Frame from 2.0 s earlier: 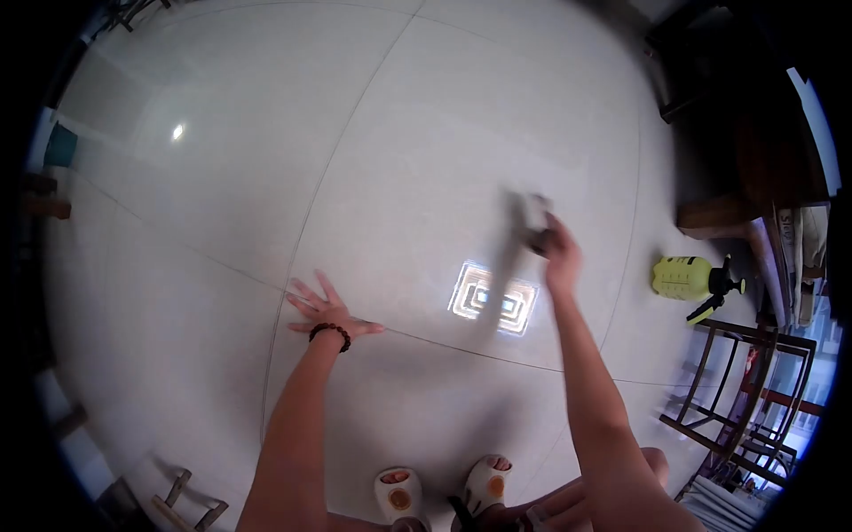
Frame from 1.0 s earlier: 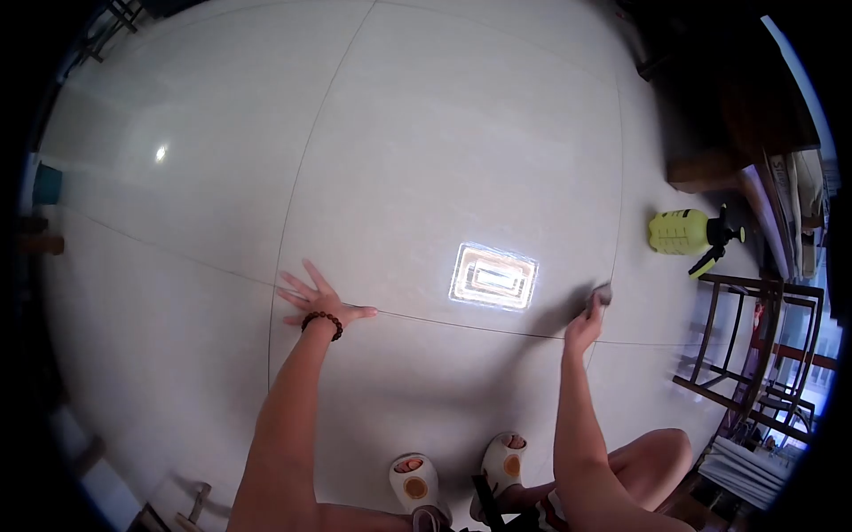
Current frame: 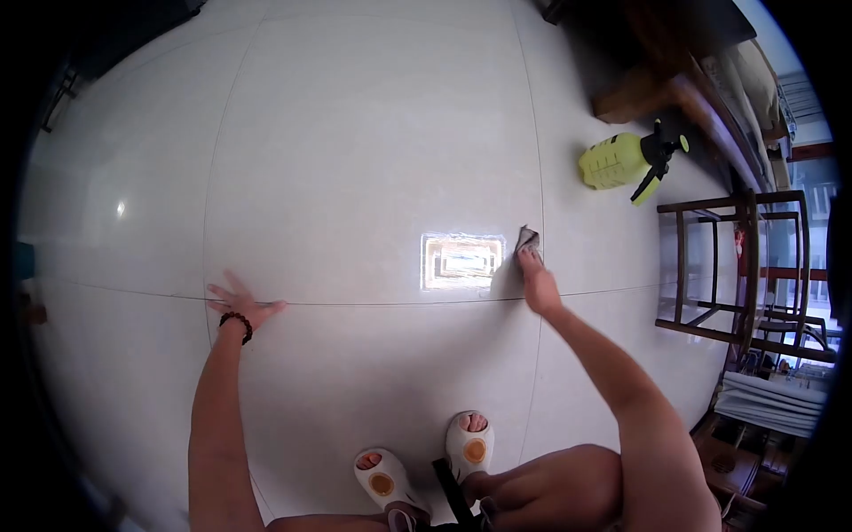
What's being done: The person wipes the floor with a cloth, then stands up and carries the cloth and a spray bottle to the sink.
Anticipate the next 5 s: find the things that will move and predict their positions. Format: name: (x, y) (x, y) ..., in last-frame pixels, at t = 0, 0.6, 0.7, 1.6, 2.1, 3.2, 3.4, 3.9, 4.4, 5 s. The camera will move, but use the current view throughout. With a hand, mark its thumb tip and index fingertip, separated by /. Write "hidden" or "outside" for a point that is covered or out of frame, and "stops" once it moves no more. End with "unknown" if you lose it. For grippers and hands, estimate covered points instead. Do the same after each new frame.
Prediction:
gray cloth: (527, 242) (536, 195) (539, 200) (415, 203) (494, 154) (352, 173) (279, 279) (530, 277) (467, 278) (514, 278)
left hand: (287, 306)/(226, 272) (278, 309)/(251, 242) (276, 309)/(250, 243) (278, 311)/(249, 245) (281, 311)/(250, 244) (280, 310)/(249, 244) (278, 307)/(246, 247) (259, 295)/(251, 252) (338, 289)/(340, 265) (339, 288)/(337, 253)
right hand: (528, 271)/(521, 249) (515, 223)/(530, 201) (520, 226)/(532, 203) (403, 245)/(407, 216) (481, 185)/(490, 161) (363, 218)/(350, 189) (309, 298)/(288, 294) (529, 291)/(524, 274) (470, 304)/(460, 293) (516, 295)/(510, 289)

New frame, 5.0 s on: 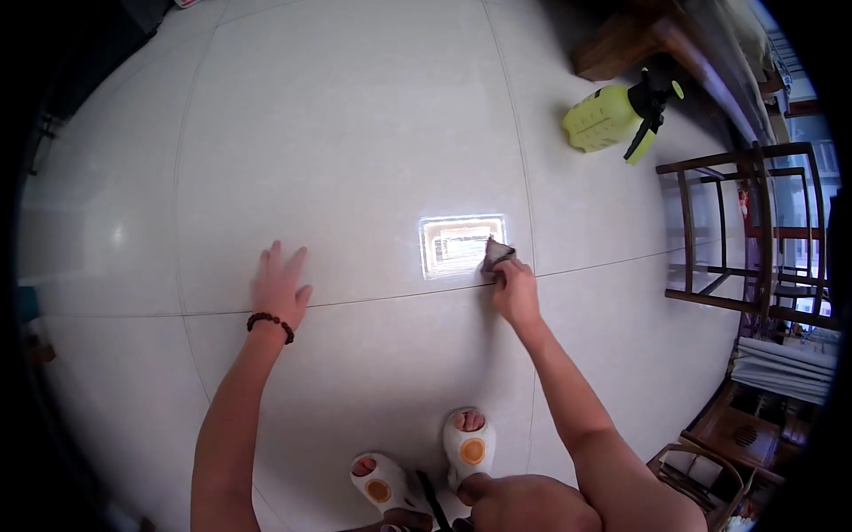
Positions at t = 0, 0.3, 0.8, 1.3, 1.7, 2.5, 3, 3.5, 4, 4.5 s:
gray cloth: (498, 258) (494, 252) (337, 263) (190, 299) (302, 248) (220, 202) (181, 214) (181, 260) (196, 269) (311, 251)
left hand: (305, 289)/(299, 252) (306, 289)/(300, 249) (359, 301)/(338, 263) (212, 317)/(191, 296) (311, 284)/(295, 251) (242, 224)/(221, 200) (193, 231)/(186, 207) (185, 290)/(181, 260) (217, 301)/(206, 273) (334, 295)/(322, 263)
right hand: (503, 277)/(495, 272) (495, 276)/(488, 267) (391, 273)/(391, 240) (392, 282)/(392, 238) (388, 287)/(392, 237) (334, 278)/(354, 205) (331, 281)/(357, 205) unknown

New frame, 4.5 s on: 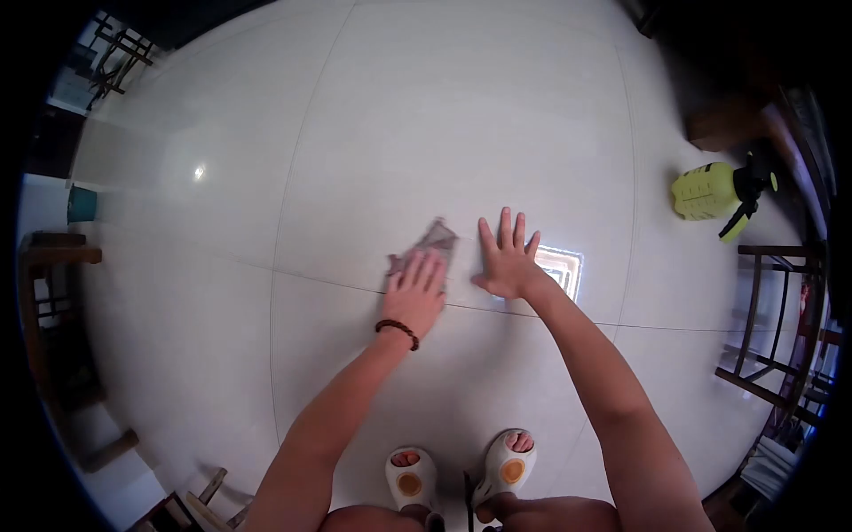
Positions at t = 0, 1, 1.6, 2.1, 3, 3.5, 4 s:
gray cloth: (431, 247) (552, 300) (584, 285) (576, 324) (606, 234) (610, 222) (615, 169)
right hand: (479, 280)/(487, 221) (528, 314)/(560, 284) (571, 299)/(600, 272) (564, 339)/(593, 311) (596, 243)/(619, 222) (597, 232)/(623, 215) (605, 177)/(629, 163)

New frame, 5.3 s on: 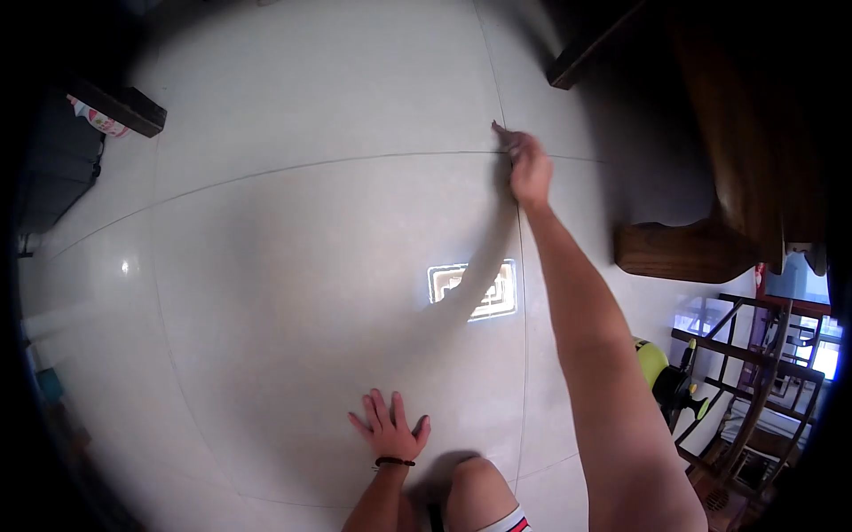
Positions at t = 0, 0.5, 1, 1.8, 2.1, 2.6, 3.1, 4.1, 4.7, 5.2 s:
gray cloth: (510, 141) (475, 388) (486, 368) (445, 483) (465, 479) (404, 444) (389, 516) (354, 520) (356, 494) (344, 488)
left hand: (424, 419)/(395, 394) (422, 420)/(393, 394) (423, 416)/(395, 393) (407, 464)/(412, 451) (383, 494)/(345, 473) (383, 497)/(345, 473) (348, 508)/(346, 503) (361, 522)/(344, 513) (346, 500)/(326, 488) (349, 499)/(324, 486)
right hand: (525, 143)/(518, 139) (477, 393)/(480, 382) (497, 372)/(498, 365) (451, 492)/(437, 492) (479, 479)/(471, 471) (406, 453)/(386, 445) (401, 517)/(388, 512) (356, 522)/(346, 513) (360, 494)/(353, 483) (348, 487)/(339, 475)

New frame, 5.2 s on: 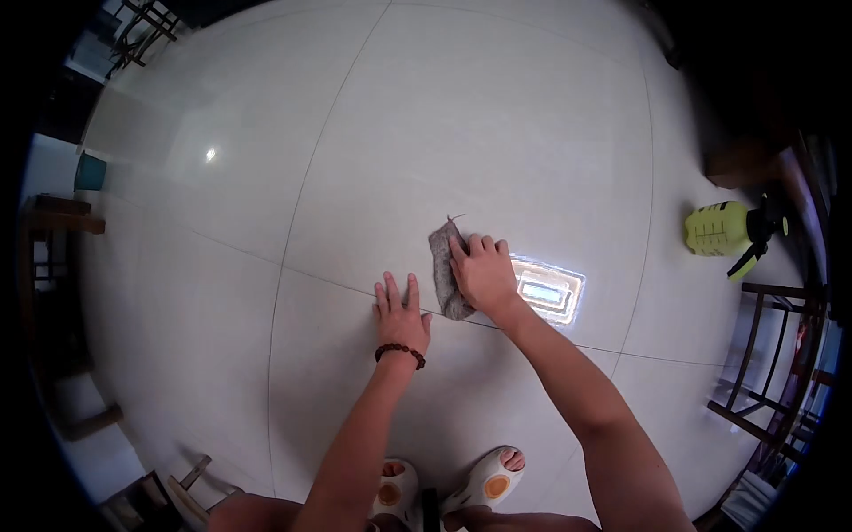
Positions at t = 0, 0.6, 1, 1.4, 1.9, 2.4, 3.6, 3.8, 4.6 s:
gray cloth: (450, 269) (465, 333) (463, 293) (456, 261) (571, 292) (457, 243) (502, 359) (507, 349) hidden
green pump spray bottle: (727, 229) (727, 229) (727, 229) (727, 229) (727, 229) (727, 229) (728, 232) (725, 276) hidden
right hand: (458, 265)/(457, 241) (487, 330)/(485, 306) (483, 297)/(482, 274) (464, 269)/(465, 247) (516, 298)/(542, 271) (409, 281)/(417, 245) (734, 248)/(732, 254) (750, 296)/(745, 315) unknown

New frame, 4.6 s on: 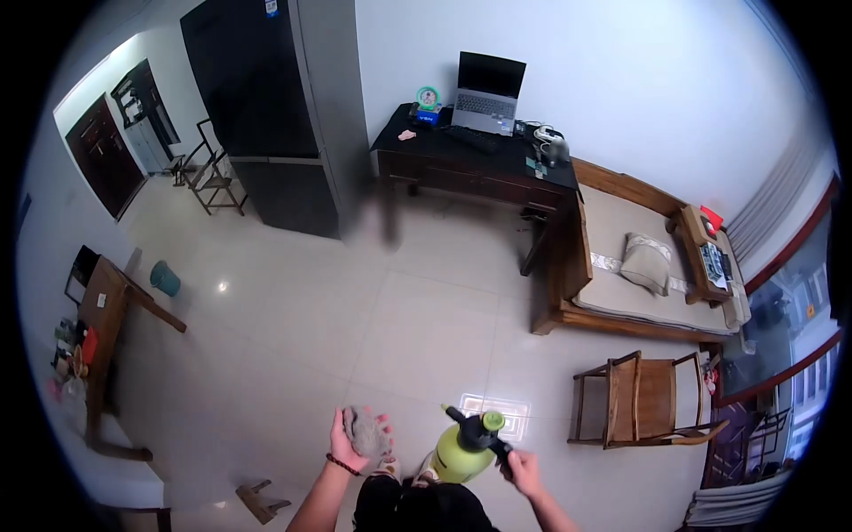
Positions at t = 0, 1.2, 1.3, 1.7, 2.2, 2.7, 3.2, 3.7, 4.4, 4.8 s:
gray cloth: (366, 432) (427, 408) (437, 411) (478, 430) (460, 510) outside outside outside (564, 487) (578, 475)
green pump spray bottle: (466, 448) (551, 454) (554, 469) (588, 512) (591, 478) (575, 507) (584, 495) (616, 460) (641, 463) (667, 491)
left hand: (336, 409)/(370, 409) (433, 387)/(442, 397) (446, 391)/(454, 402) (485, 410)/(487, 420) (443, 495)/(453, 490) outside outside (531, 527)/(532, 521) (558, 475)/(564, 472) (581, 463)/(586, 469)
right hand: (508, 451)/(500, 469) (563, 474)/(557, 486) (568, 491)/(558, 502) (588, 530)/outside (590, 495)/(593, 495) (600, 489)/(604, 499) (600, 475)/(602, 487) (626, 444)/(619, 459) (641, 473)/(639, 474) (665, 502)/(660, 507)

